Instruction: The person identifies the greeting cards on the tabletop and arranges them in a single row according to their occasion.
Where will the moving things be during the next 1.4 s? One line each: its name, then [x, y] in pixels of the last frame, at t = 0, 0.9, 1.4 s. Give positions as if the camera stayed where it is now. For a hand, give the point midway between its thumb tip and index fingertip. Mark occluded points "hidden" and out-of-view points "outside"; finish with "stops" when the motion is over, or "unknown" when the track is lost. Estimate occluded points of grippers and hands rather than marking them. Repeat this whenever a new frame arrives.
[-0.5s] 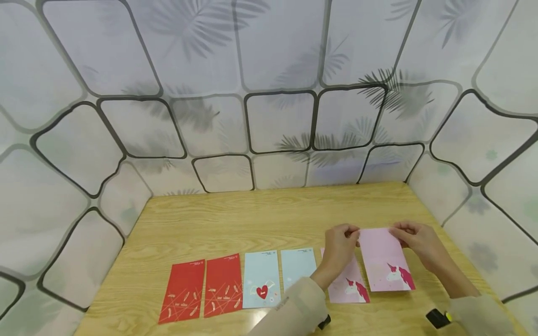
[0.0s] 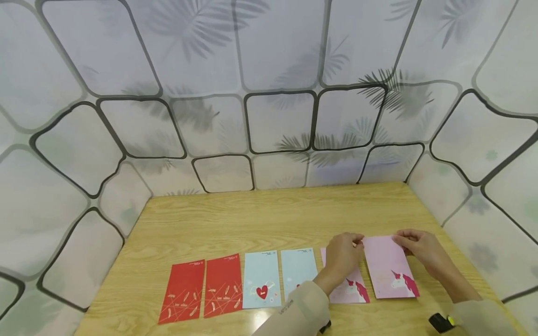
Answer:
left hand: [362, 240] [365, 256] [364, 260]
right hand: [391, 235] [392, 243] [391, 246]

